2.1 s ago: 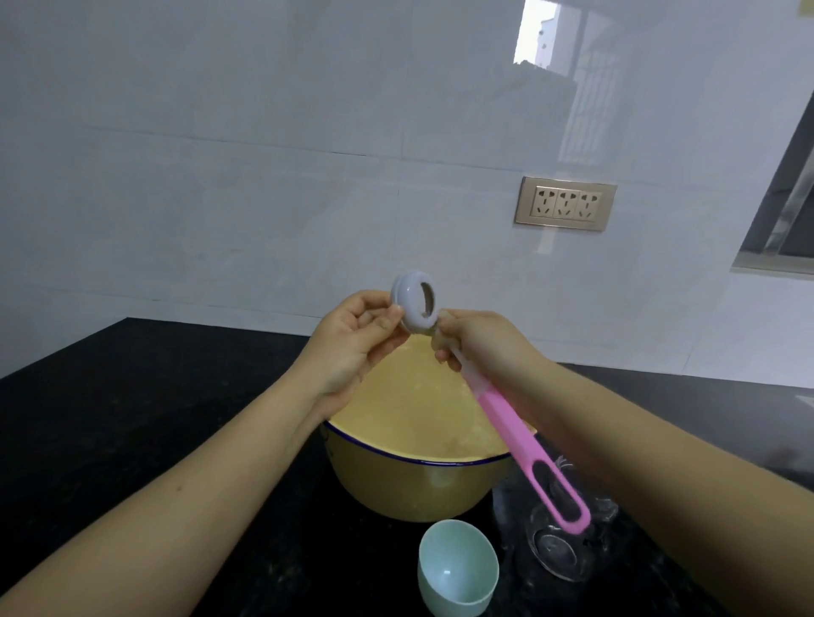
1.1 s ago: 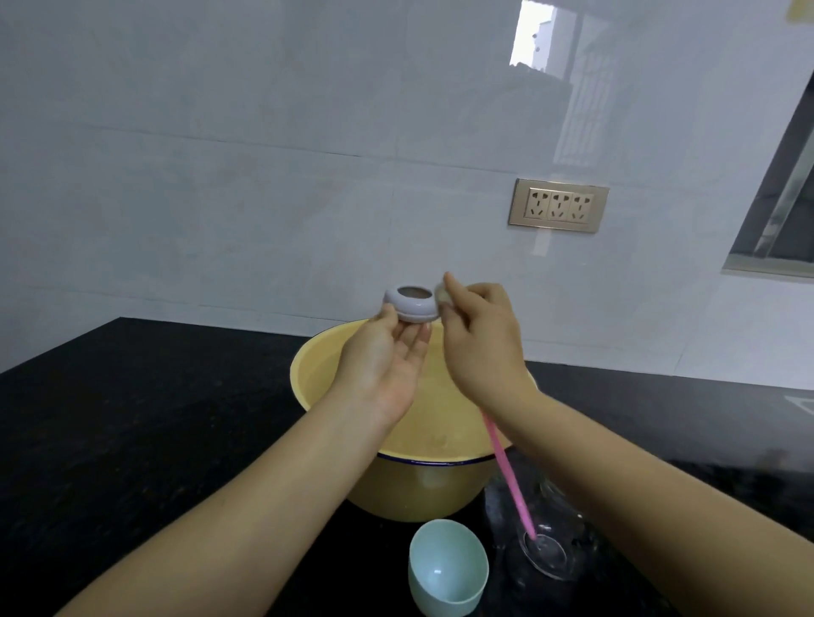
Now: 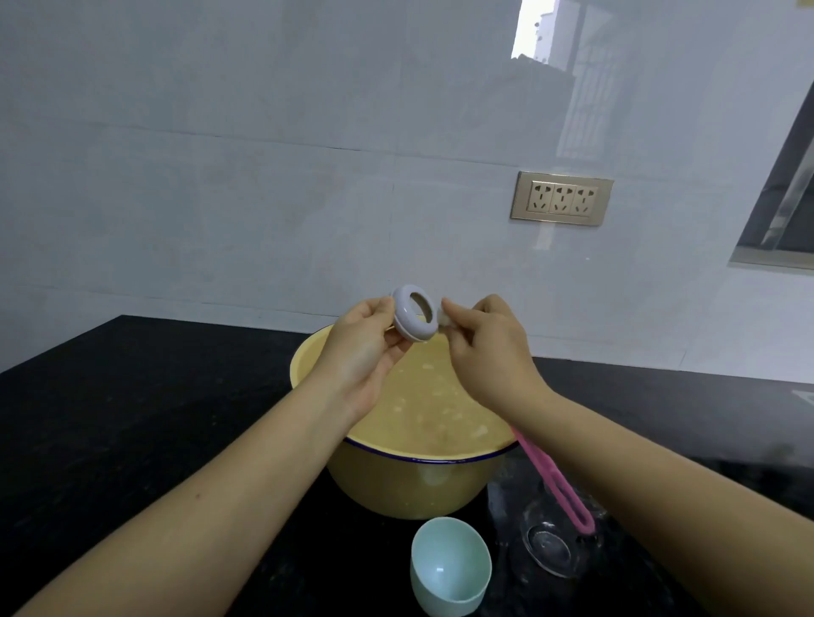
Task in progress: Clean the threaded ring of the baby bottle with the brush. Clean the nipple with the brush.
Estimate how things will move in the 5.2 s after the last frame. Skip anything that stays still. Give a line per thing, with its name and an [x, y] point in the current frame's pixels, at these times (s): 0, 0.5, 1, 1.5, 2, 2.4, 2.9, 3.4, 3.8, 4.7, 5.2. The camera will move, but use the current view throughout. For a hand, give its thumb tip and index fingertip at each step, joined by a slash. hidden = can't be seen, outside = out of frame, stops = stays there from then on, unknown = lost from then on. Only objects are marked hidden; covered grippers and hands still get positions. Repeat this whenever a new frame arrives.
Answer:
pink-handled bottle brush: [523, 440] [509, 406] [447, 420] [447, 420] [447, 420] [447, 420] [447, 420] [447, 420] [437, 419] [541, 368] [547, 369]
white threaded bottle ring: [415, 312] [402, 330] [414, 342] [433, 368] [515, 389] [600, 469] [594, 479] hidden hidden [582, 478] [582, 478]
clear silicone nipple: hidden hidden hidden hidden hidden hidden hidden hidden hidden [411, 429] [405, 408]
left hand: [392, 300]/[409, 301] [380, 316]/[393, 322] [394, 326]/[419, 325] [396, 357]/[407, 350] [410, 377]/[428, 381] [418, 410]/[440, 425] [417, 411]/[436, 427] [392, 382]/[407, 389] [373, 369]/[381, 376] [402, 443]/[424, 419] [405, 431]/[417, 407]
right hand: [452, 315]/[438, 300] [434, 371]/[433, 328] [401, 363]/[403, 300] [465, 370]/[411, 344] [491, 375]/[529, 386] [567, 475]/[588, 452] [561, 495]/[587, 465] [433, 401]/[441, 389] [417, 399]/[435, 385] [478, 374]/[441, 371] [478, 374]/[445, 370]

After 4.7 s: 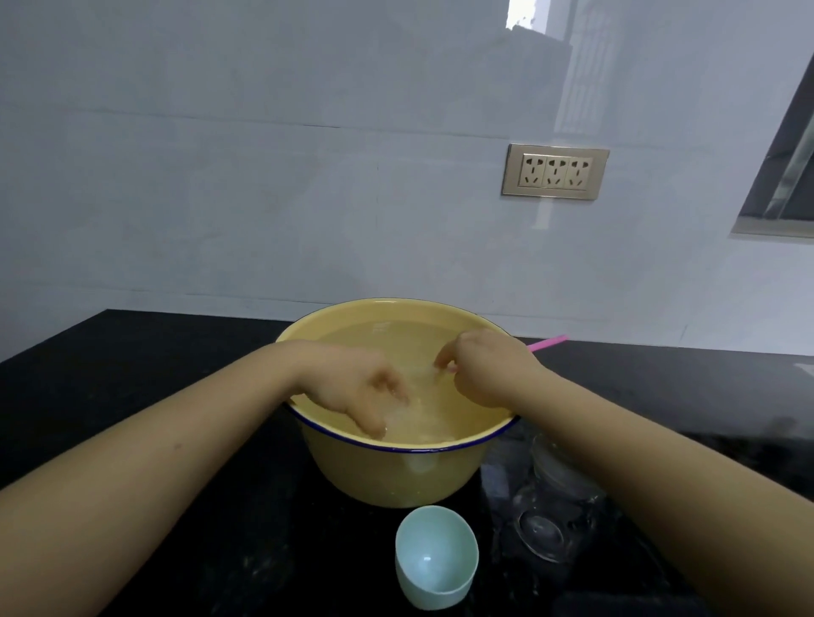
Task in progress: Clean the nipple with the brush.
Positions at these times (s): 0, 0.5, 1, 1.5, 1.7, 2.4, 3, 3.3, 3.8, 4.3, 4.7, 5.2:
pink-handled bottle brush: [528, 349] [534, 349] [496, 346] [495, 341] [492, 337] [471, 366] [487, 345] [487, 350] [487, 352] [480, 375] [469, 368] [460, 327]
clear silicone nipple: [397, 416] [392, 395] [389, 377] [378, 345] [379, 347] [392, 367] [394, 367] [397, 364] [398, 361] [399, 364] [395, 356] [392, 347]
left hand: [387, 431]/[411, 405] [392, 418]/[405, 393] [392, 401]/[391, 372] [384, 370]/[380, 365] [384, 370]/[380, 351] [391, 394]/[409, 363] [405, 396]/[413, 361] [401, 395]/[416, 358] [403, 390]/[420, 351] [404, 389]/[421, 354] [403, 380]/[414, 345] [403, 373]/[412, 338]
right hand: [466, 357]/[430, 355] [467, 357]/[433, 354] [464, 343]/[438, 339] [459, 331]/[428, 314] [470, 350]/[425, 342] [430, 353]/[451, 375] [435, 347]/[437, 346] [427, 349]/[450, 369] [424, 354]/[424, 345] [414, 356]/[432, 393] [459, 389]/[433, 330] [460, 321]/[486, 322]

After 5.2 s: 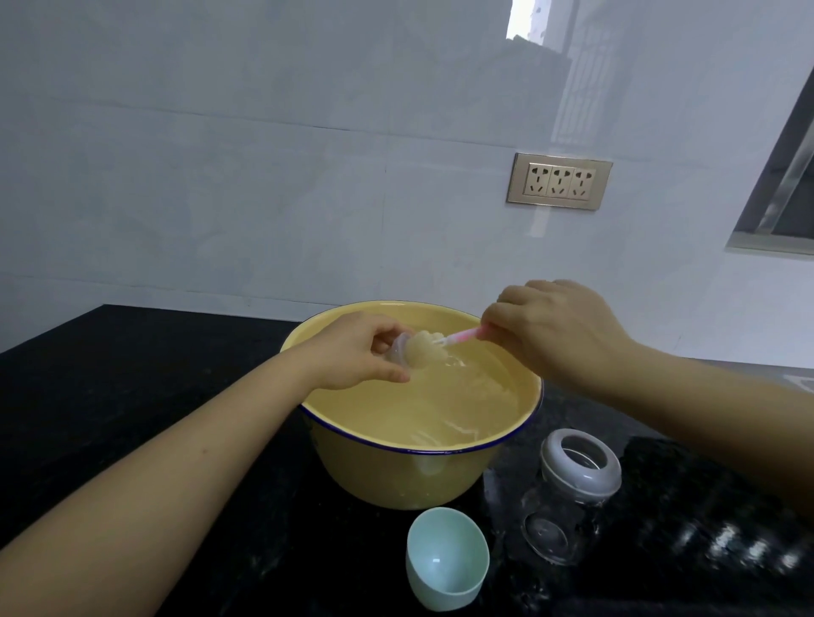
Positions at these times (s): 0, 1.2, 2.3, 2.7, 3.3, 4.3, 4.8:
pink-handled bottle brush: [480, 332] [487, 357] [451, 344] [457, 344] [478, 362] [445, 348] [467, 344]
clear silicone nipple: [401, 350] [398, 354] [387, 336] [390, 337] [395, 338] hidden hidden
left hand: [412, 376]/[421, 342] [400, 373]/[405, 358] [392, 350]/[395, 342] [408, 328]/[414, 318] [403, 318]/[398, 332] [392, 319]/[409, 332] [438, 343]/[436, 360]
right hand: [473, 326]/[496, 328] [467, 332]/[483, 381] [454, 339]/[409, 318] [453, 338]/[418, 296] [483, 357]/[421, 325] [410, 322]/[388, 305] [432, 303]/[436, 322]

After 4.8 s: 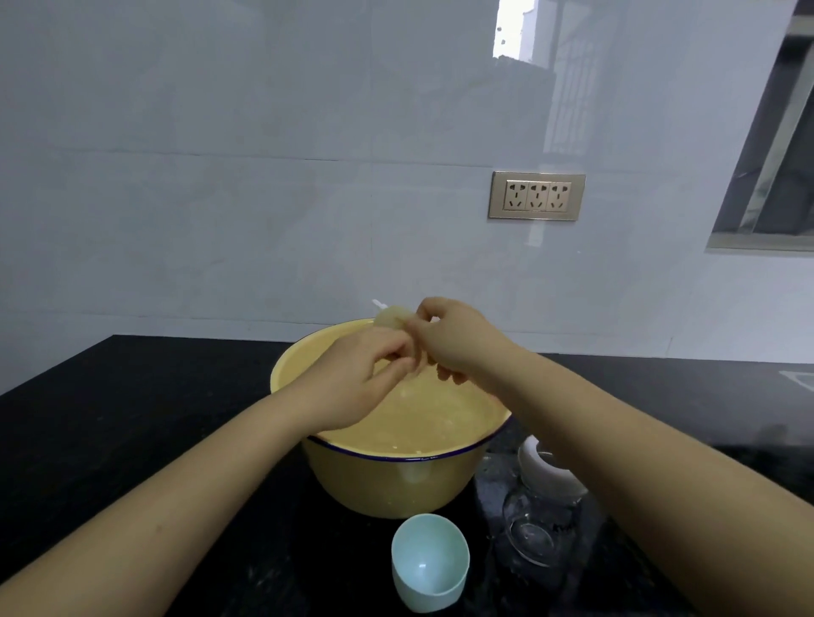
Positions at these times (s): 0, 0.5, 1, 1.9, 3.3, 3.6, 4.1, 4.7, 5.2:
pink-handled bottle brush: [445, 356] [489, 373] [450, 388] [424, 397] [434, 398] [434, 399] [416, 409] stops
clear silicone nipple: hidden [385, 346] [390, 329] [402, 295] hidden hidden [391, 338] [415, 345] [437, 359]
left hand: [415, 357]/[414, 373] [379, 330]/[384, 350] [382, 310]/[394, 324] [375, 290]/[396, 301] [353, 385]/[346, 398] [344, 370]/[342, 388] [374, 331]/[386, 336] [386, 355]/[391, 359] [395, 406]/[402, 412]
right hand: [411, 319]/[415, 337] [435, 320]/[421, 325] [408, 322]/[381, 286] [391, 335]/[379, 328] [408, 389]/[412, 380] [408, 383]/[406, 382] [405, 358]/[392, 320] [403, 339]/[414, 360] [434, 356]/[457, 382]

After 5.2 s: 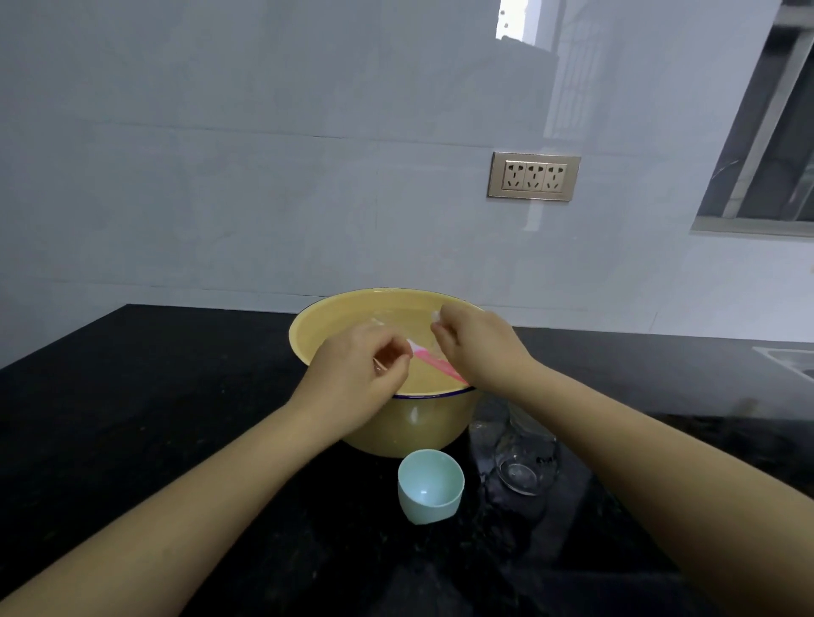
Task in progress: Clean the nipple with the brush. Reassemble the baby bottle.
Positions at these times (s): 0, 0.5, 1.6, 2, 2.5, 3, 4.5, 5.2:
white threaded bottle ring: [535, 414] [535, 414] [540, 411] [474, 447] [448, 458] [447, 458] [405, 424] [418, 435]
clear silicone nipple: [439, 318] [470, 330] [543, 388] [478, 420] [451, 431] [452, 429] [452, 451] [448, 466]
clear glass baby bottle: [527, 455] [527, 455] [530, 457] [462, 500] [440, 519] stops
mint green bottle cap: [430, 485] [430, 485] [378, 470] [362, 467] [359, 476] [344, 468] stops
left hand: [403, 354]/[408, 360] [435, 440]/[440, 431] [386, 510]/[378, 500] [364, 509]/[367, 491] [384, 503]/[383, 464] [475, 495]/[452, 416] [410, 443]/[409, 396] [410, 457]/[418, 408]
right hand: [436, 315]/[457, 338] [462, 309]/[456, 306] [515, 451]/[542, 379] [456, 507]/[468, 405] [435, 497]/[448, 409] [450, 419]/[446, 406] [460, 460]/[479, 452] [430, 465]/[452, 453]

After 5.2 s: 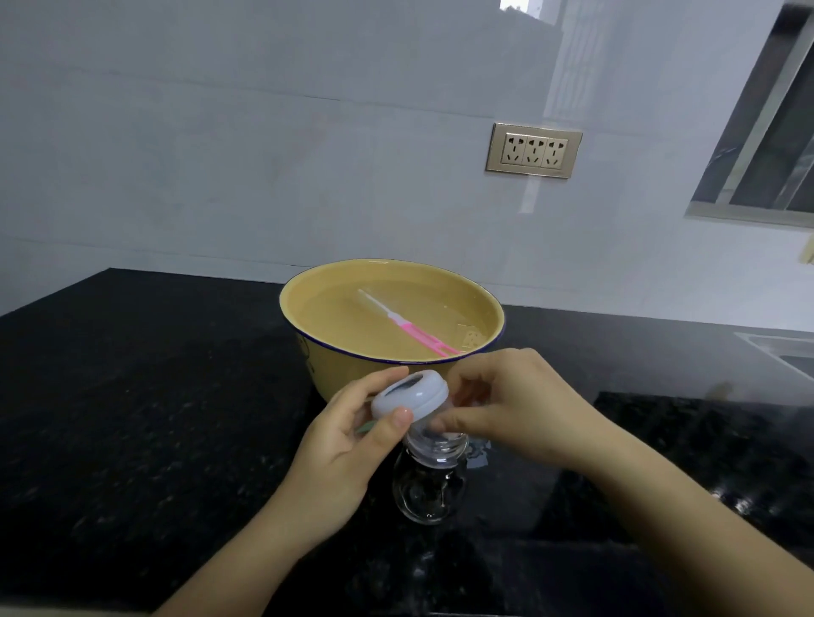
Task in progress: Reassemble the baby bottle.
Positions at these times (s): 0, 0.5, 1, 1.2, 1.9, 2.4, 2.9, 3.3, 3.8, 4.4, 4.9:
white threaded bottle ring: [411, 397] [436, 410] [441, 423] [440, 424] [438, 426] [438, 431] [438, 430] [438, 429] [438, 430] [435, 431] [482, 419]
clear silicone nipple: [439, 430] [442, 424] [445, 418] [444, 418] [442, 415] [436, 459] [430, 508] [430, 508] [430, 508] [430, 508] [421, 473]
clear glass baby bottle: [430, 478] [430, 478] [434, 483] [432, 484] [432, 485] [433, 486] [431, 486] [431, 486] [433, 488] [433, 490] [439, 462]
left hand: [403, 416]/[411, 372] [448, 447]/[437, 375] [457, 484]/[436, 387] [454, 483]/[430, 387] [452, 484]/[428, 389] [453, 485]/[426, 390] [450, 483]/[427, 393] [449, 484]/[429, 394] [453, 490]/[432, 397] [450, 496]/[431, 403] [476, 502]/[448, 412]
right hand: [421, 427]/[443, 417] [482, 409]/[458, 374] [447, 453]/[435, 387] [438, 453]/[433, 392] [408, 441]/[419, 399] [413, 422]/[420, 386] [427, 437]/[414, 393] [417, 451]/[398, 395] [424, 456]/[409, 398] [410, 446]/[434, 405] [461, 413]/[462, 414]

